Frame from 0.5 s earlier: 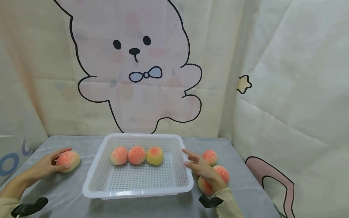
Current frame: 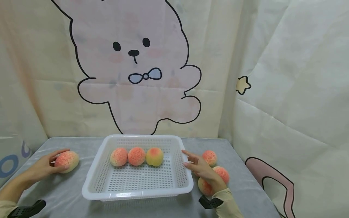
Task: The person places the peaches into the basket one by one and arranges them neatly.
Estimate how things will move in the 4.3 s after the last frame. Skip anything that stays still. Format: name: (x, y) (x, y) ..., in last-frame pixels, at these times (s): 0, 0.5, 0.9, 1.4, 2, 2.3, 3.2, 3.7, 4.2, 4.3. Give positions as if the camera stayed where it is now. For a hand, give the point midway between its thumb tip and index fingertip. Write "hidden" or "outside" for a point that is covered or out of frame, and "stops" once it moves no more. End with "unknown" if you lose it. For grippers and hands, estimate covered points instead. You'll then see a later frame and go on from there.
large speckled pink and cream peach: (67, 162) (70, 152) (74, 148) (79, 145) (89, 143) (94, 144) (110, 153) (115, 157) (115, 160) (115, 160)
left hand: (70, 159) (72, 150) (76, 145) (82, 143) (91, 141) (98, 142) (114, 151) (119, 156) (120, 160) (120, 160)

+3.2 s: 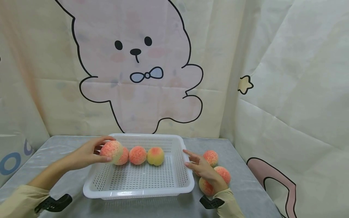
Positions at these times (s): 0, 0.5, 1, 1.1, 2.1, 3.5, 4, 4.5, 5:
large speckled pink and cream peach: (112, 152) (116, 156) (116, 159) (116, 160) (115, 168) (120, 174) stops
left hand: (115, 150) (121, 155) (121, 159) (121, 159) (120, 168) (120, 158) (109, 145) (101, 150) (103, 152)

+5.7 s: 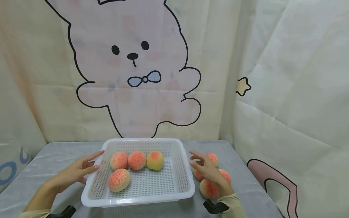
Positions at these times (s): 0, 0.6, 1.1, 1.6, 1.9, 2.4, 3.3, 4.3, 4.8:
pink peach with a crease: (225, 177) (225, 177) (225, 177) (221, 177) (221, 169) (219, 154) (159, 155) (139, 177) (136, 177)
right hand: (192, 158) (215, 159) (219, 172) (219, 175) (220, 166) (217, 151) (158, 153) (139, 176) (135, 176)

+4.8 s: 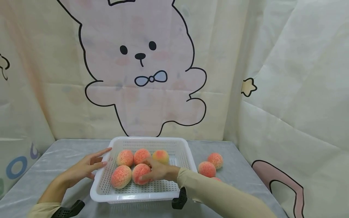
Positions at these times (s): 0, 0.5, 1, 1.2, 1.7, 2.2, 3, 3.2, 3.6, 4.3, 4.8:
speckled pink peach: (215, 160) (215, 160) (215, 160) (215, 160) (215, 160) (215, 160) (216, 160) (216, 160) (217, 158) (214, 142) (201, 143)
right hand: (141, 174) (147, 164) (178, 145) (199, 140) (221, 150) (218, 155) (216, 157) (217, 157) (218, 154) (216, 140) (203, 141)

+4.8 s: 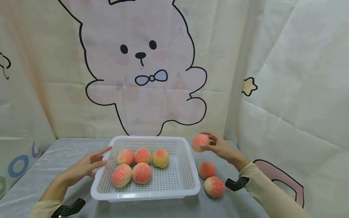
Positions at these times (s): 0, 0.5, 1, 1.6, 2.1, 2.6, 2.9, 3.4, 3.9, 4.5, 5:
speckled pink peach: (201, 143) (191, 149) (176, 157) (164, 168) (161, 172) stops
right hand: (203, 141) (192, 147) (176, 156) (165, 166) (162, 171) (161, 172) (163, 168) (180, 154) (207, 153) (211, 154) (208, 159)

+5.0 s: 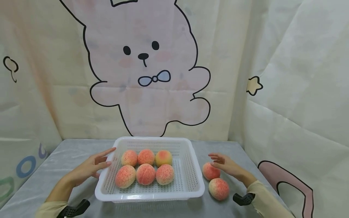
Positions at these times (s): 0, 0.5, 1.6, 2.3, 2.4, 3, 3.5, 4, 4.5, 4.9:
round rosy pink peach: (211, 171) (211, 172) (212, 166) (196, 153) (192, 155) (177, 179) (177, 184) stops
right hand: (212, 160) (211, 163) (213, 162) (199, 149) (195, 152) (177, 175) (177, 182) (178, 184) (178, 186) (179, 186)

